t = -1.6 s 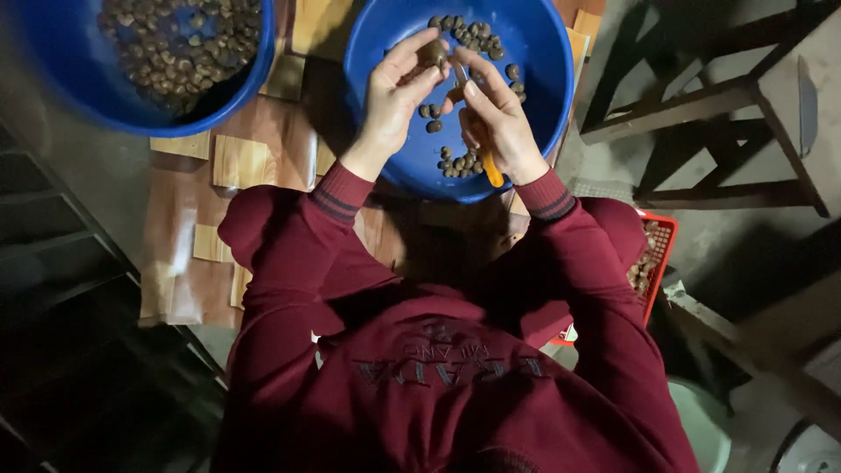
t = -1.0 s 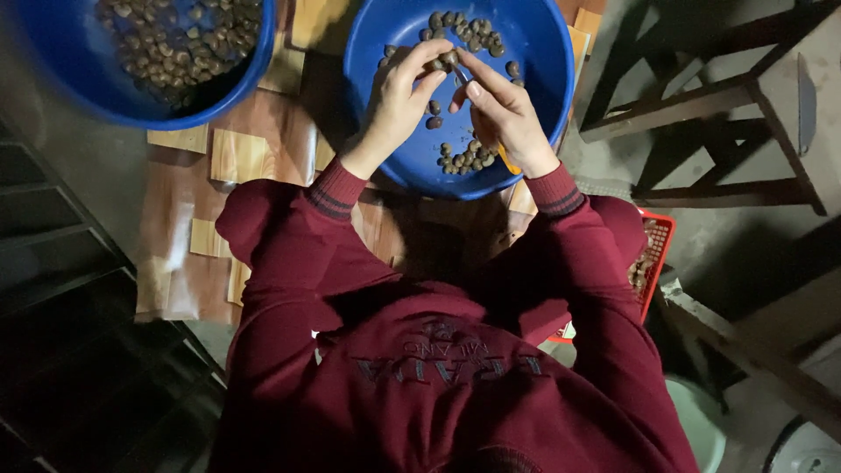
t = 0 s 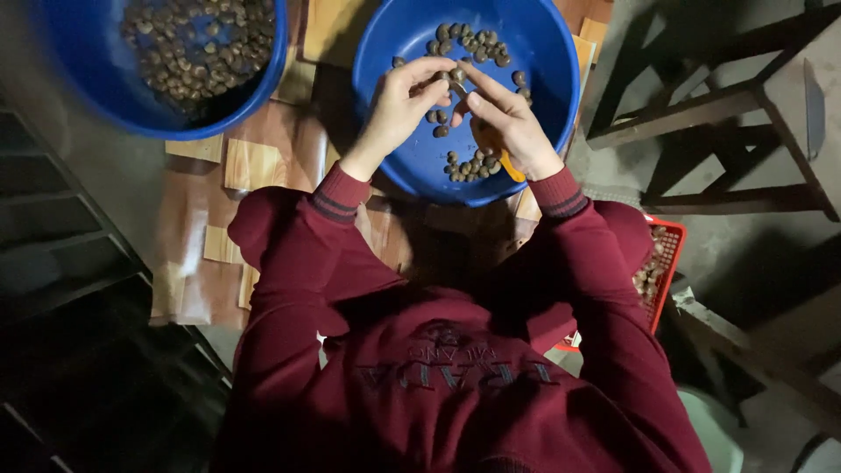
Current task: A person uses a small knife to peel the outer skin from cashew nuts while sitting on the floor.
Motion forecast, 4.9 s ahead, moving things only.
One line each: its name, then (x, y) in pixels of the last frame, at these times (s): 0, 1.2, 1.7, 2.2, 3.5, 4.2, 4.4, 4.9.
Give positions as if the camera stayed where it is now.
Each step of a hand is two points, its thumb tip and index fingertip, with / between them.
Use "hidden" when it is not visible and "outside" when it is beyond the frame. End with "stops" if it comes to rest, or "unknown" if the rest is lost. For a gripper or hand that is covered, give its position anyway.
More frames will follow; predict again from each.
left hand: (445, 85)/(454, 65) (446, 75)/(457, 60) (444, 73)/(448, 51) (445, 71)/(449, 53) (452, 66)/(456, 50) stops
right hand: (474, 97)/(461, 63) (481, 103)/(471, 65) (494, 88)/(480, 56) (488, 89)/(475, 53) (500, 86)/(476, 55) (498, 86)/(476, 53) (504, 82)/(476, 55) (485, 89)/(474, 55)

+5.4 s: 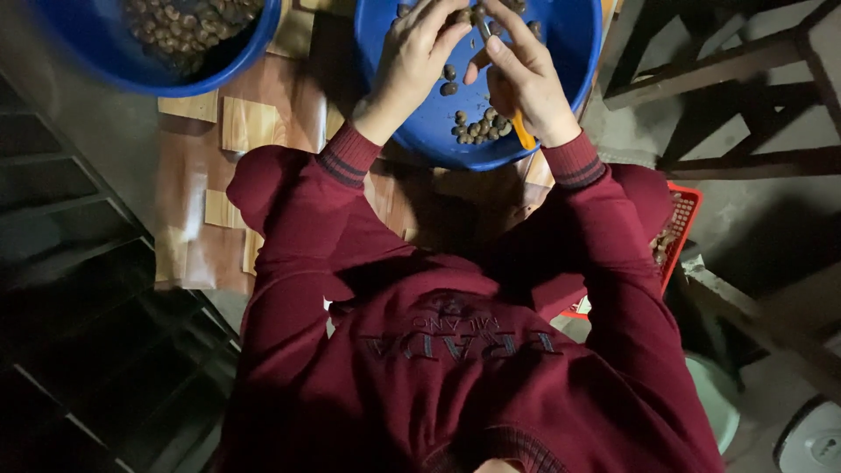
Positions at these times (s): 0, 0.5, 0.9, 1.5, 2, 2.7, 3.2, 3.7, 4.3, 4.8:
left hand: (466, 24)/outside (461, 27)/outside (462, 29)/outside (465, 28)/(465, 4) (467, 22)/(469, 5) (449, 13)/(462, 18) (454, 20)/(459, 12) (458, 22)/(466, 17) (472, 39)/(480, 11) (452, 17)/(466, 32)

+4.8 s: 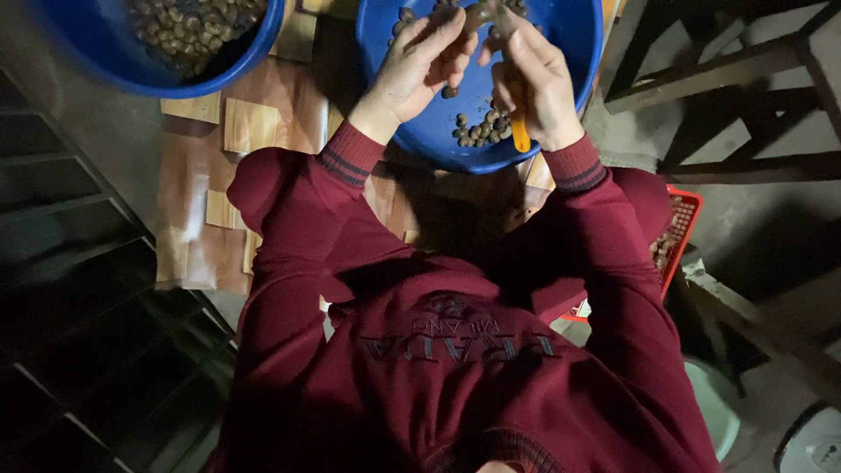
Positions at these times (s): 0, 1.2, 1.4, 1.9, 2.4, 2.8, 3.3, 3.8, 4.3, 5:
small knife with orange handle: (513, 81) (517, 81) (506, 88) (504, 93) (509, 95) (510, 89) (506, 89) (510, 86) (509, 89) (527, 92)
left hand: (455, 22)/(469, 36) (458, 28)/(474, 14) (467, 36)/outside (464, 33)/(472, 5) (457, 28)/outside (462, 39)/outside (466, 41)/(463, 1) (459, 29)/(473, 14) (451, 24)/(462, 12) (453, 44)/(464, 23)
right hand: (515, 42)/(496, 17) (519, 39)/(496, 5) (508, 44)/(491, 7) (498, 48)/(485, 5) (506, 42)/(485, 9) (508, 41)/(492, 2) (506, 43)/(491, 6) (507, 44)/(491, 7) (506, 47)/(493, 8) (516, 36)/(497, 43)

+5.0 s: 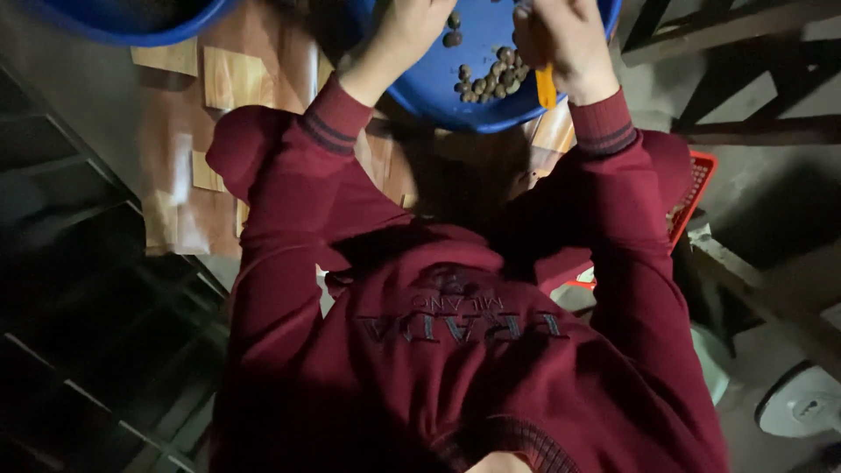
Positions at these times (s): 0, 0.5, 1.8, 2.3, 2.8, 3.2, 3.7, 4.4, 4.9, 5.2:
small knife with orange handle: (541, 55) hidden hidden (644, 160) (612, 141) (569, 44) outside outside outside (517, 18)
right hand: outside (679, 131)/(685, 125) (703, 149)/(725, 111) (629, 148)/(644, 116) (615, 147)/(607, 118) outside outside outside outside outside

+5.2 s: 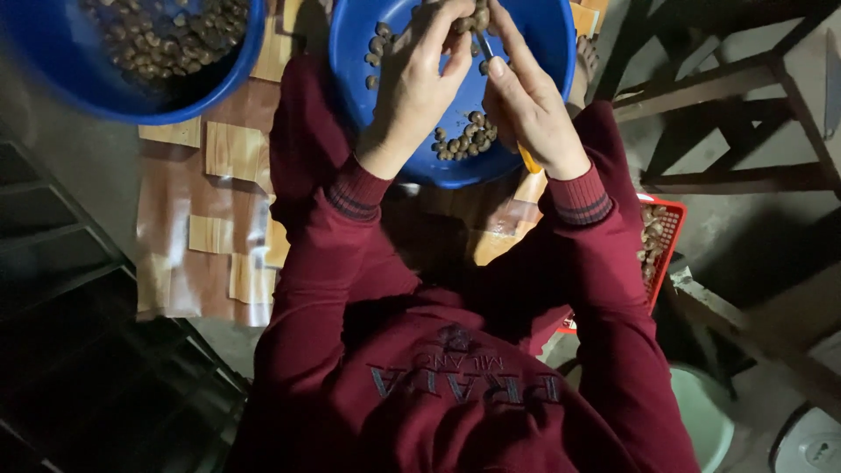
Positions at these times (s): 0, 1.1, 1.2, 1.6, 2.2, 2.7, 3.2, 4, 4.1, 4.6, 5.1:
small knife with orange handle: (506, 105) (509, 92) (511, 86) (515, 92) (514, 84) (505, 91) (513, 96) (513, 98) (516, 95) (519, 100) (521, 101)
brown cashew nut: (478, 18) (470, 16) (472, 11) outside (479, 20) (478, 11) (481, 12) (479, 15) (482, 15) (479, 19) (487, 20)
left hand: (465, 36)/(470, 2) (457, 23)/(466, 7) (455, 19)/(467, 5) (467, 24)/outside (479, 41)/outside (463, 31)/outside (476, 31)/outside (471, 25)/outside (468, 29)/outside (474, 37)/outside (484, 39)/outside
right hand: (495, 66)/(495, 6) (504, 54)/(492, 6) (506, 53)/(494, 1) (502, 54)/(491, 10) (524, 37)/outside (509, 51)/outside (523, 39)/outside (522, 43)/outside (531, 38)/outside (529, 45)/outside (524, 51)/(508, 8)

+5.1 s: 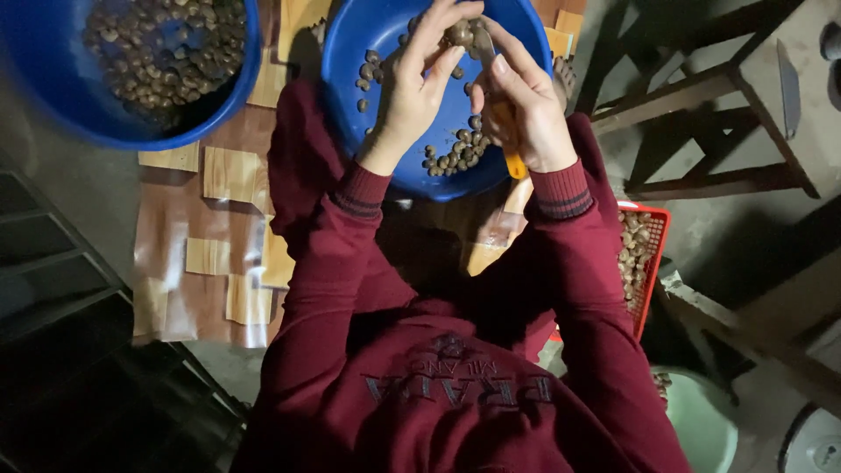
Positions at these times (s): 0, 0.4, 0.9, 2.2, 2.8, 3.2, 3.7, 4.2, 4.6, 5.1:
brown cashew nut: (463, 33) (458, 31) (454, 27) (456, 22) (455, 21) (451, 22) (446, 23) (450, 20) (450, 12) (446, 27)
left hand: (461, 50)/outside (460, 46)/(466, 8) (451, 43)/(453, 7) (459, 40)/(462, 10) (453, 35)/(454, 4) (435, 29)/(444, 4) (430, 27)/(444, 12) (435, 32)/outside (446, 30)/(444, 0) (431, 24)/outside
right hand: (500, 60)/(483, 21) (499, 56)/(482, 16) (500, 49)/(472, 13) (490, 59)/(476, 11) (498, 55)/(480, 11) (490, 58)/(476, 14) (488, 59)/(470, 13) (494, 52)/(476, 12) (480, 63)/(472, 17) (506, 51)/(485, 16)

